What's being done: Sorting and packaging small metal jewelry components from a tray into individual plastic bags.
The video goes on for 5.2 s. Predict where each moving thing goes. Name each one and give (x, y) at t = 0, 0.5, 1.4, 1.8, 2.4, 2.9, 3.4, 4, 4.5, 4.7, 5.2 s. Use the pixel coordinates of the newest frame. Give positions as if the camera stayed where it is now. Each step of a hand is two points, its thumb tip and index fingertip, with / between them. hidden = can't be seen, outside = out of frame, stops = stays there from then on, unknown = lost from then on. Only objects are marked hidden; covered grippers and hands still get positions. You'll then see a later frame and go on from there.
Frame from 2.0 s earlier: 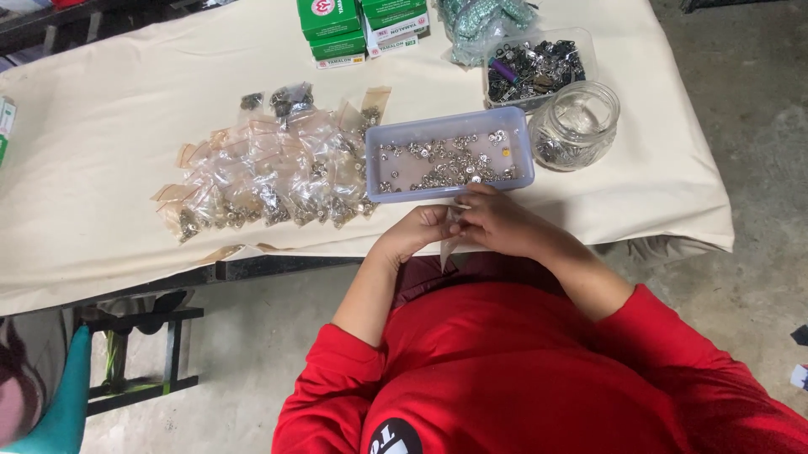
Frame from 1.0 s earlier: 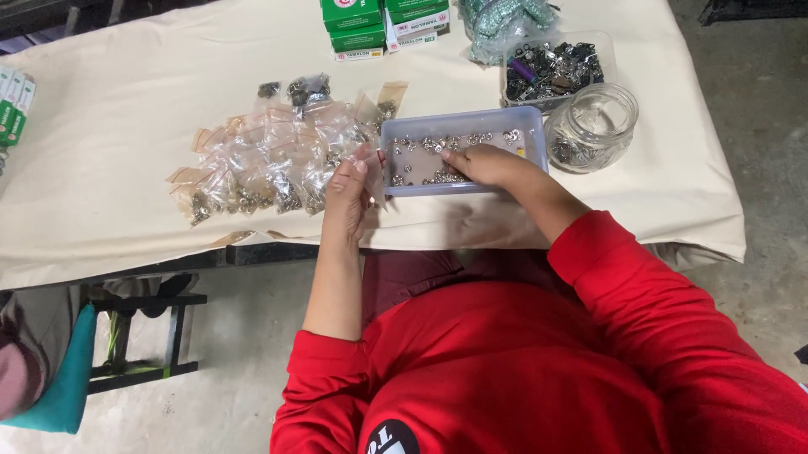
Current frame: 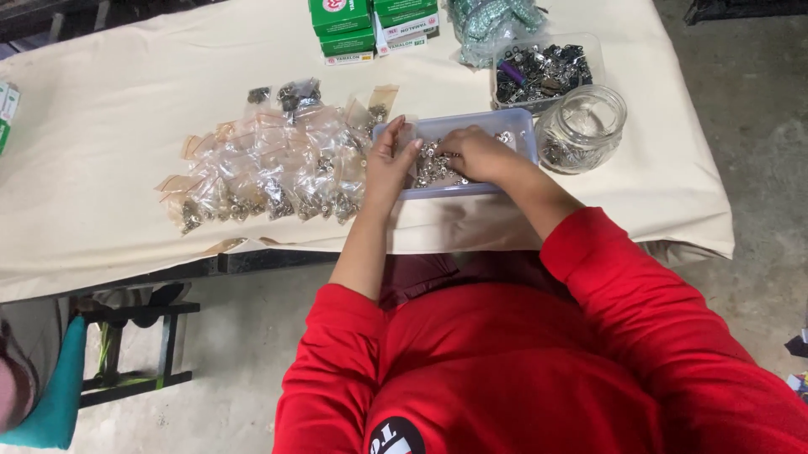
small clear plastic bag: (405, 141) (417, 149) (427, 153) (430, 155) stops
handful of small silver metal pieces: (449, 156) (465, 157) (478, 144) (472, 151) (453, 140) (450, 140) (448, 142) (448, 141) (447, 140) (445, 141) hidden
left hand: (420, 142)/(402, 116) (434, 155)/(415, 127) (440, 165)/(425, 135) (442, 168)/(430, 137) (443, 172)/(432, 142) stops
right hand: (445, 160)/(435, 152) (465, 181)/(461, 151) (481, 127)/(474, 128) (465, 140)/(457, 134) (455, 141)/(445, 131) (456, 145)/(444, 132) (451, 143)/(442, 132) (451, 140)/(443, 130) (454, 147)/(440, 127) (449, 142)/(436, 128) (446, 98)/(418, 103)

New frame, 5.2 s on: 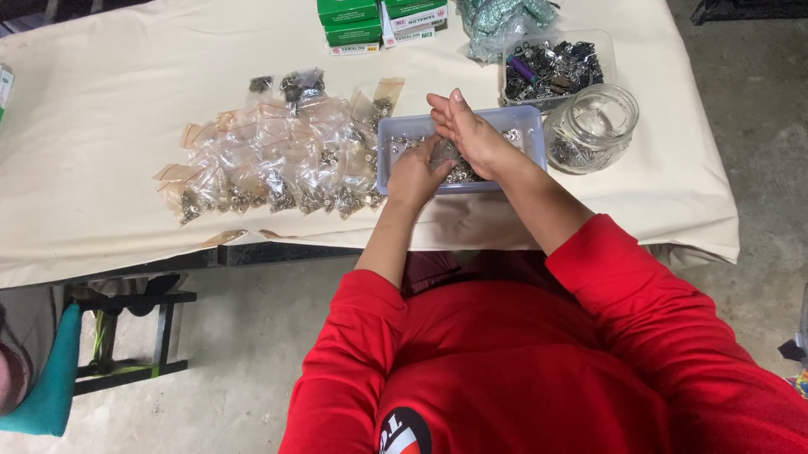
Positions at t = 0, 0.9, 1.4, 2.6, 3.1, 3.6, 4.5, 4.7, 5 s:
small clear plastic bag: (443, 153) (404, 137) (393, 135) (436, 148) (438, 150) stops
handful of small silver metal pieces: hidden hidden hidden (485, 158) (476, 146) (471, 138) (460, 134) stops
left hand: (451, 165)/(441, 138) (418, 135)/(399, 117) (405, 133)/(383, 116) (447, 155)/(434, 129) (449, 157)/(435, 132) (452, 161)/(440, 134) stops
right hand: (459, 92)/(428, 96) (453, 178)/(442, 161) (438, 178)/(438, 178) (492, 171)/(484, 167) (480, 145)/(473, 129) (469, 131)/(461, 122) (461, 131)/(452, 118) stops

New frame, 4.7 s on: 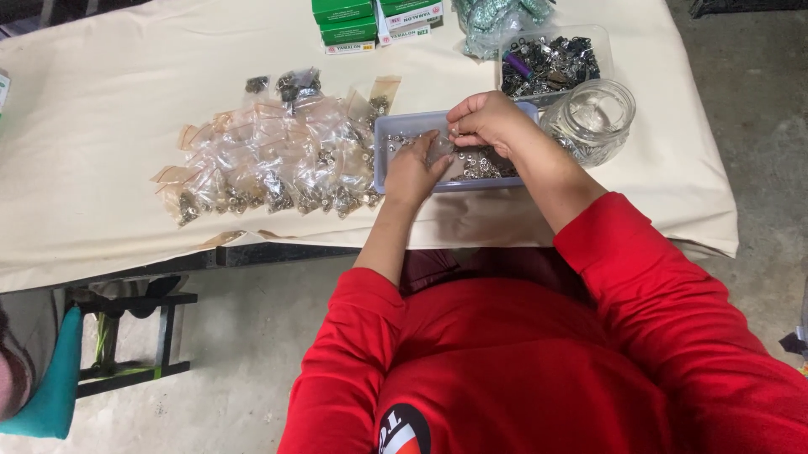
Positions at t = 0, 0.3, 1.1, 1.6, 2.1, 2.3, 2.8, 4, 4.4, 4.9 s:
right hand: (455, 129)/(448, 118) (455, 130)/(447, 121) (461, 132)/(448, 121) (459, 132)/(448, 119) (459, 132)/(448, 120) (460, 129)/(448, 119) (459, 128)/(449, 119) (458, 133)/(445, 119) (457, 130)/(444, 119) (474, 115)/(463, 115)

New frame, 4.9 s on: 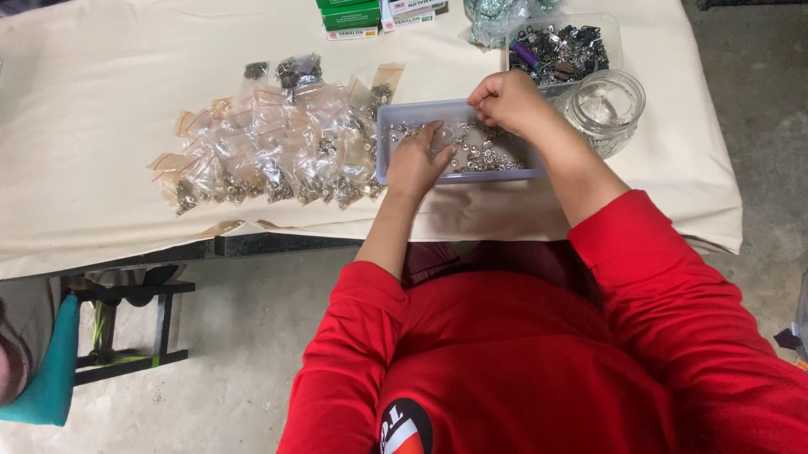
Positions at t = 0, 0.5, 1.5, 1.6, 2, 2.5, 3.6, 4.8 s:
handful of small silver metal pieces: hidden hidden hidden hidden hidden (471, 144) (465, 128) (462, 121)
right hand: (481, 105)/(469, 105) (490, 144)/(481, 148) (501, 142)/(482, 160) (505, 156)/(488, 177) (504, 133)/(497, 135) (481, 162)/(471, 147) (457, 124)/(452, 115) (463, 121)/(454, 111)

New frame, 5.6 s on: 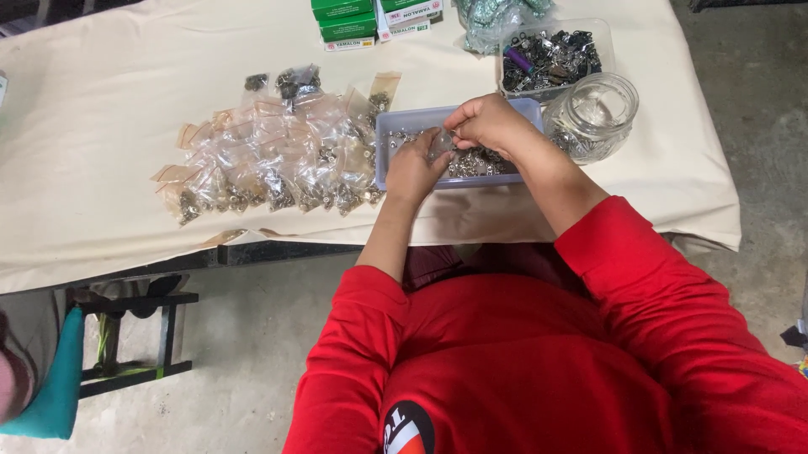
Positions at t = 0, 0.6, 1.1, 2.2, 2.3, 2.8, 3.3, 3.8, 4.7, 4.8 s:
small clear plastic bag: (441, 144) (440, 144) (440, 145) (439, 145) (439, 145) (439, 146) (440, 146) (441, 149) (435, 139) (396, 111)
left hand: (450, 157)/(438, 130) (451, 157)/(438, 131) (450, 157)/(437, 130) (450, 158)/(437, 130) (449, 157)/(437, 130) (449, 157)/(437, 131) (452, 156)/(435, 130) (449, 157)/(440, 130) (441, 142)/(439, 141) (423, 114)/(420, 110)
right hand: (456, 132)/(447, 123) (458, 131)/(445, 121) (466, 129)/(453, 117) (459, 127)/(450, 118) (459, 124)/(451, 113) (460, 127)/(446, 115) (457, 87)/(437, 92) (461, 146)/(442, 139) (453, 141)/(454, 109) (480, 163)/(485, 134)

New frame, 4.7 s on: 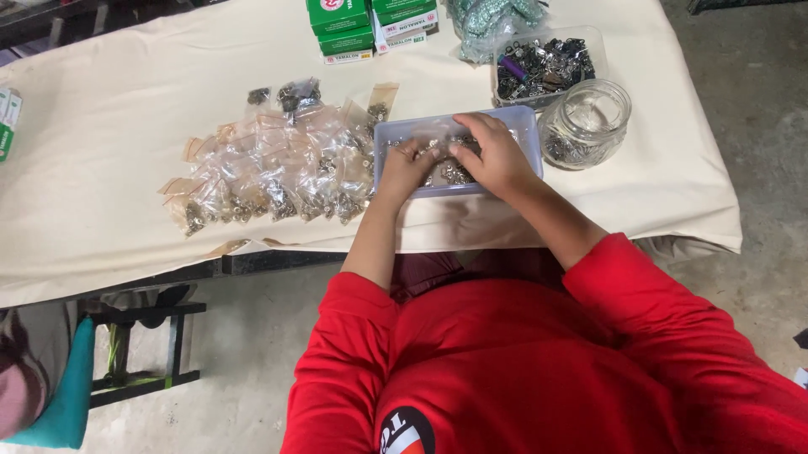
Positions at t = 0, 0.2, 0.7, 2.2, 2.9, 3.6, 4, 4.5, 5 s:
small clear plastic bag: (436, 148) (397, 121) (362, 97) (361, 114) stops
small clear plastic bag: hidden hidden hidden (326, 157) (414, 159) (437, 166) (439, 171) (433, 171) (429, 162)
left hand: (442, 151)/(440, 149) (423, 124)/(420, 119) (362, 108)/(364, 99) (348, 170)/(345, 169) (417, 158)/(409, 159) (451, 174)/(442, 148) (456, 181)/(457, 173) (448, 186)/(453, 157) (421, 157)/(429, 142)
right hand: (454, 149)/(454, 118) (481, 170)/(485, 142) (499, 192)/(500, 172) (497, 196)/(499, 173) (460, 169)/(450, 148) (451, 171)/(457, 173) (445, 175)/(447, 174) (447, 171)/(447, 177) (447, 144)/(441, 155)

